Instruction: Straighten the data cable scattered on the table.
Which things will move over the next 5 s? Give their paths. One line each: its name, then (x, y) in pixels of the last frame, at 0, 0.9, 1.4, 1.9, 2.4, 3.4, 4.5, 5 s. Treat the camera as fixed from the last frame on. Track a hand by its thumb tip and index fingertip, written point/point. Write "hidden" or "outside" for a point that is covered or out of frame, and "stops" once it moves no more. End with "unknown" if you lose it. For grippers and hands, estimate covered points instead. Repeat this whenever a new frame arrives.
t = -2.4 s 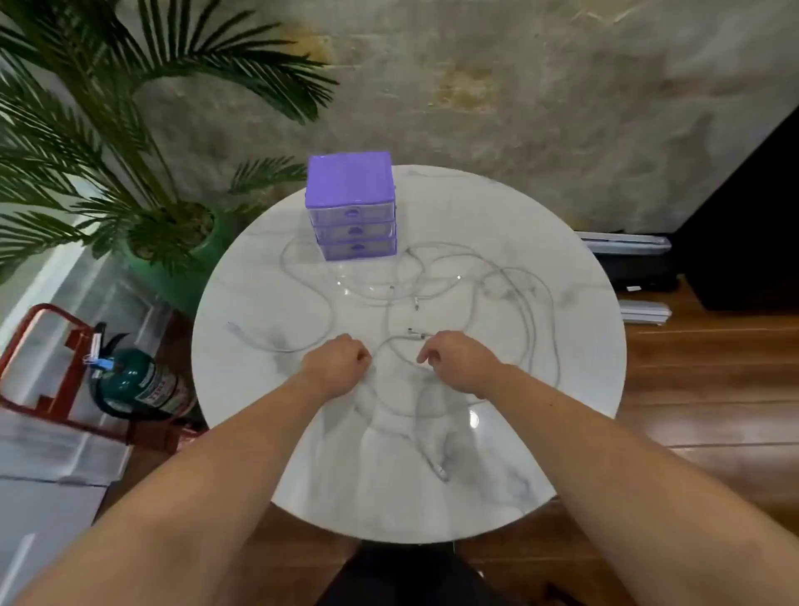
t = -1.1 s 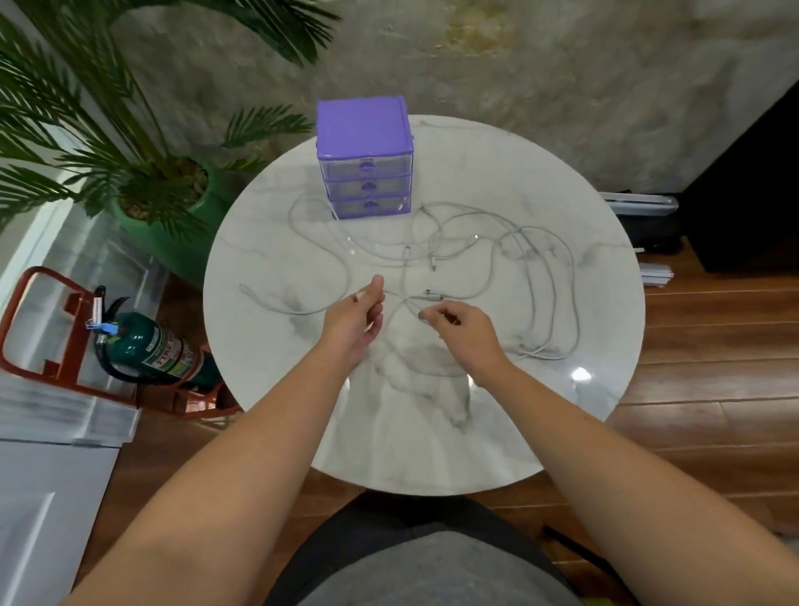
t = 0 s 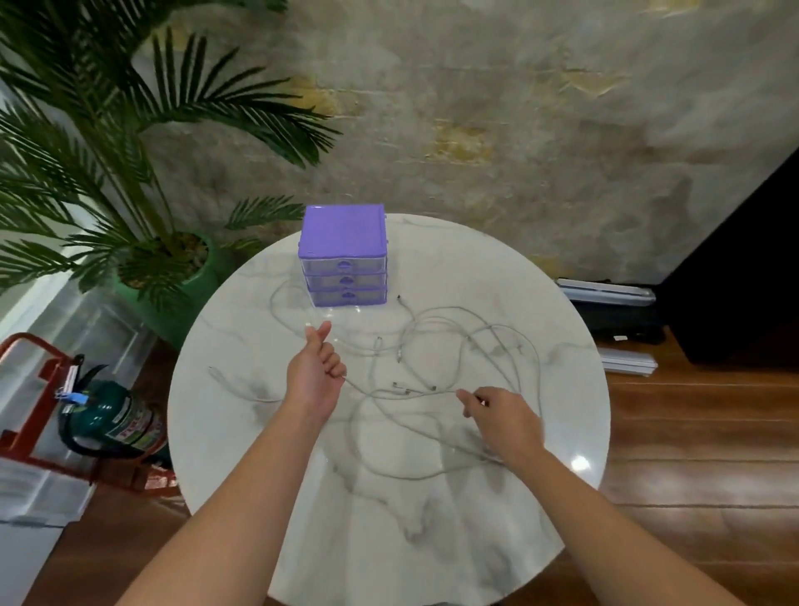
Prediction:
white data cable: (443, 392) (439, 386) (443, 306) (440, 352) (457, 355) (513, 329) (448, 379) (485, 346)
left hand: (311, 326)/(332, 327) (368, 334)/(380, 340) (328, 322)/(344, 325) (407, 331)/(410, 352) (372, 313)/(380, 327) (427, 314)/(426, 326) (414, 307)/(433, 313) (366, 303)/(393, 322)
right hand: (465, 388)/(470, 418) (442, 390)/(448, 399) (479, 308)/(467, 299) (451, 351)/(448, 359) (491, 379)/(490, 382) (585, 328)/(566, 324) (469, 385)/(466, 347) (510, 341)/(507, 346)

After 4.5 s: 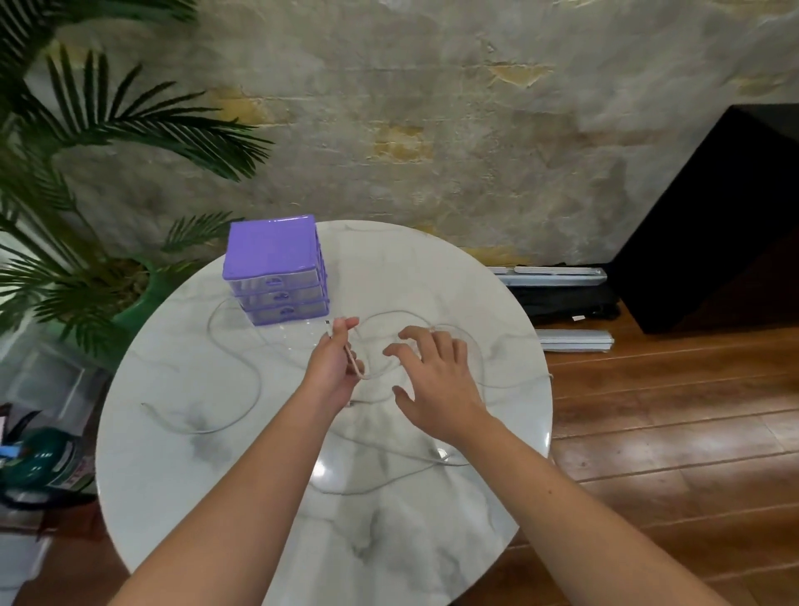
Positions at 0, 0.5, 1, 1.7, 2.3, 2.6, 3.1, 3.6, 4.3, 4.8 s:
white data cable: (381, 390) (417, 351) (383, 379) (427, 351) (435, 358) (428, 386) (406, 415) (338, 456) (340, 457) (344, 434)
white data cable: (418, 472) (418, 472) (418, 472) (418, 472) (418, 472) (418, 472) (418, 472) (418, 472) (442, 456) (430, 445)
left hand: (340, 321)/(359, 325) (290, 321)/(320, 337) (280, 323)/(298, 324) (238, 334)/(256, 328) (236, 352)/(252, 343) (245, 345)/(258, 343) (228, 370)/(239, 374) (212, 401)/(228, 408) (232, 416)/(250, 406) (233, 370)/(259, 358)
right hand: (400, 394)/(394, 355) (442, 343)/(441, 347) (377, 377)/(381, 390) (513, 346)/(503, 346) (531, 349)/(534, 352) (476, 388)/(470, 353) (444, 405)/(452, 431) (328, 459)/(329, 451) (310, 411)/(314, 411) (311, 408)/(301, 425)

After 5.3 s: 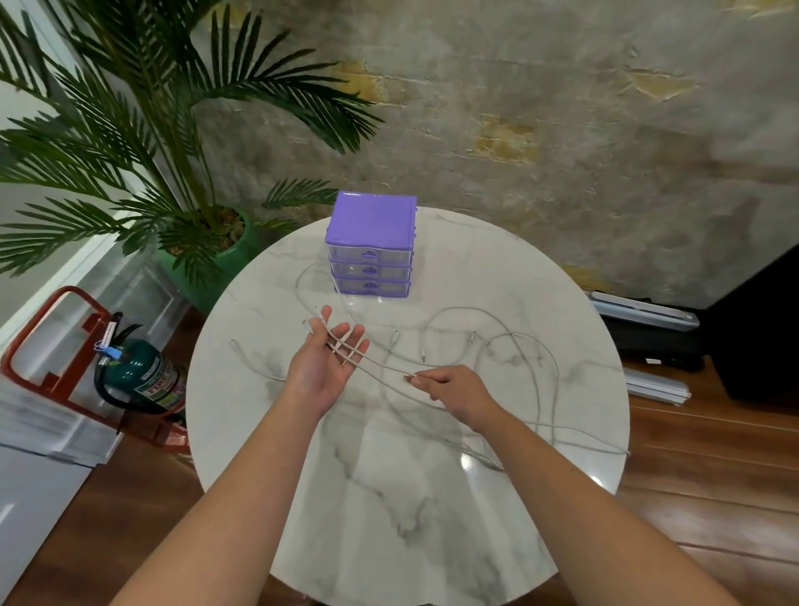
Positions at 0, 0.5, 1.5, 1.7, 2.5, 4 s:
white data cable: (431, 405) (436, 389) (444, 386) (442, 389) (463, 369) (472, 319)
white data cable: (468, 447) (454, 405) (455, 375) (453, 382) (463, 368) (466, 317)
left hand: (317, 317)/(335, 308) (308, 318)/(311, 317) (279, 314)/(289, 313) (276, 313)/(284, 312) (407, 316)/(414, 318) (400, 309)/(406, 323)
right hand: (410, 377)/(407, 376) (435, 376)/(481, 388) (492, 394)/(499, 395) (495, 404)/(488, 414) (502, 363)/(499, 382) (565, 354)/(563, 382)

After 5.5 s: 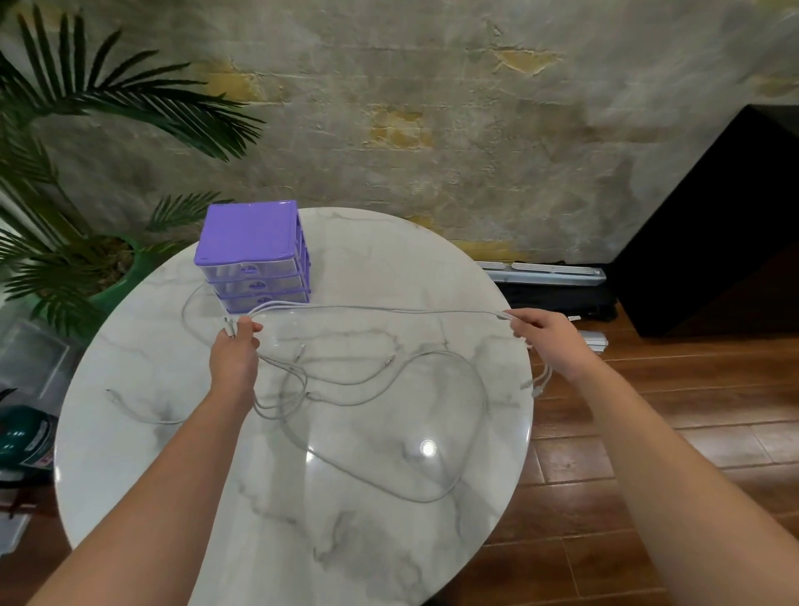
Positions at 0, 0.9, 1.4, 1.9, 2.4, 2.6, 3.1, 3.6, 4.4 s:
white data cable: (381, 310) (380, 311) (397, 311) (387, 362) (380, 362) (373, 368) (346, 414) (339, 416) (281, 387)
white data cable: (385, 309) (382, 307) (400, 310) (389, 362) (382, 361) (376, 366) (348, 414) (342, 416) (281, 387)
white data cable: (437, 499) (437, 499) (437, 499) (437, 499) (437, 499) (437, 499) (437, 499) (425, 498) (361, 504)
left hand: (244, 316)/(260, 328) (348, 302)/(343, 320) (370, 304)/(379, 325) (271, 270)/(290, 289) (213, 311)/(224, 327) (199, 325)/(209, 343) (153, 345)/(190, 358) (210, 341)/(218, 338) (198, 323)/(235, 311)
right hand: (515, 318)/(501, 311) (415, 297)/(404, 294) (441, 296)/(456, 330) (406, 318)/(404, 333) (438, 344)/(446, 384) (448, 348)/(457, 382) (370, 402)/(368, 394) (366, 395)/(366, 387) (258, 355)/(251, 362)

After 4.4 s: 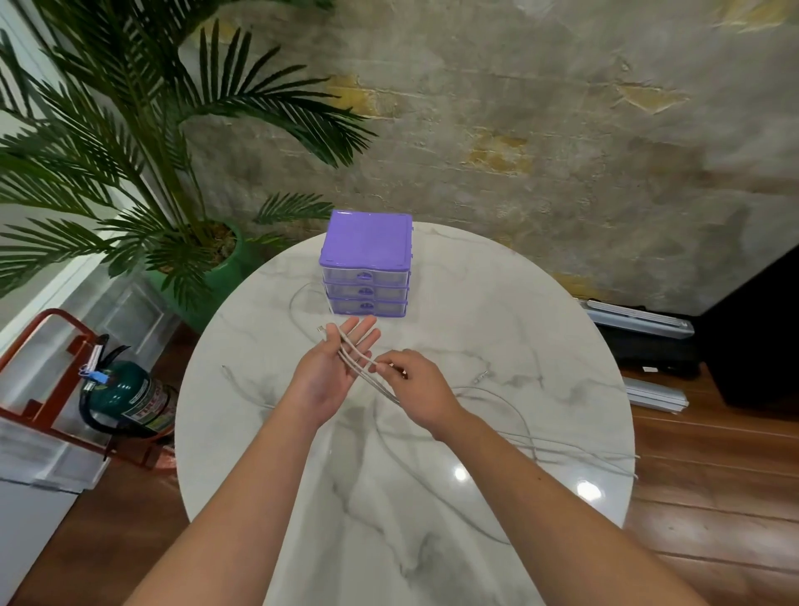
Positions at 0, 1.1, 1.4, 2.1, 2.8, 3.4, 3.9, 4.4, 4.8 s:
white data cable: (393, 397) (388, 366) (419, 368) (432, 368) (457, 372) (477, 359) (477, 361) (491, 369) (495, 364)
white data cable: (393, 397) (388, 366) (419, 368) (432, 368) (457, 372) (477, 359) (477, 361) (491, 369) (495, 364)
white data cable: (499, 540) (505, 538) (505, 537) (473, 377) (465, 375) (491, 363) (496, 368) (510, 378) (515, 372)
left hand: (331, 323)/(359, 316) (338, 310)/(357, 314) (311, 310)/(324, 314) (274, 313)/(288, 310) (449, 352)/(448, 355) (473, 353)/(470, 371) (426, 339)/(436, 353) (410, 343)/(418, 354) (395, 335)/(401, 346)
right hand: (379, 363)/(370, 368) (374, 351)/(406, 378) (411, 339)/(434, 373) (485, 358)/(498, 399) (478, 357)/(474, 380) (495, 360)/(498, 380) (546, 395)/(535, 391) (568, 400)/(559, 404) (578, 402)/(582, 415)

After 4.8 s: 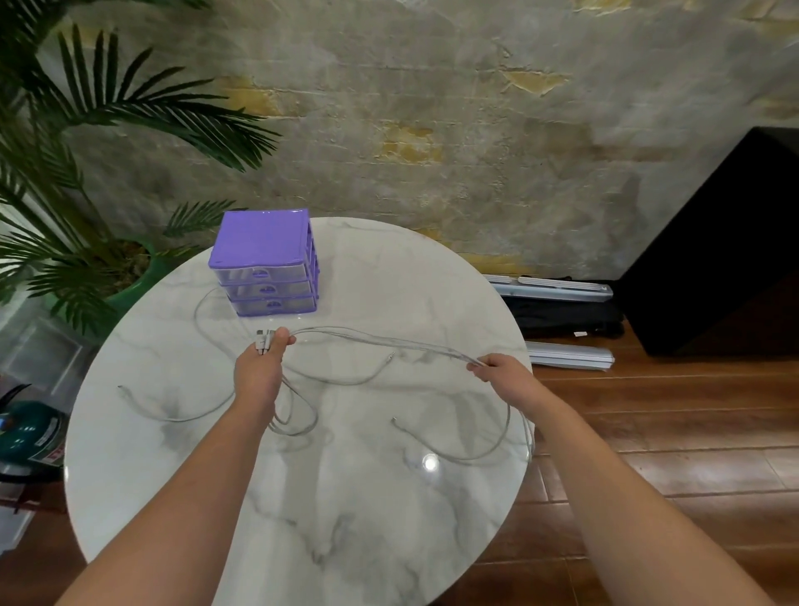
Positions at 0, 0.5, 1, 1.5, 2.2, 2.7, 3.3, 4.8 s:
white data cable: (387, 341) (392, 335) (403, 333) (382, 328) (342, 328) (306, 396) (309, 352) (346, 374)
white data cable: (387, 341) (392, 335) (403, 333) (382, 328) (342, 328) (306, 396) (309, 352) (346, 374)
white data cable: (391, 344) (396, 337) (406, 335) (384, 331) (345, 330) (308, 400) (312, 353) (349, 375)
left hand: (281, 326)/(294, 337) (281, 323)/(293, 333) (306, 320)/(316, 331) (319, 314)/(327, 326) (279, 296)/(299, 312) (154, 274)/(180, 309) (129, 299)/(157, 312) (182, 341)/(195, 351)
right hand: (470, 366)/(475, 377) (511, 347)/(498, 356) (523, 345)/(513, 359) (424, 319)/(415, 308) (397, 299)/(405, 334) (295, 330)/(309, 316) (348, 336)/(367, 375) (459, 354)/(469, 392)

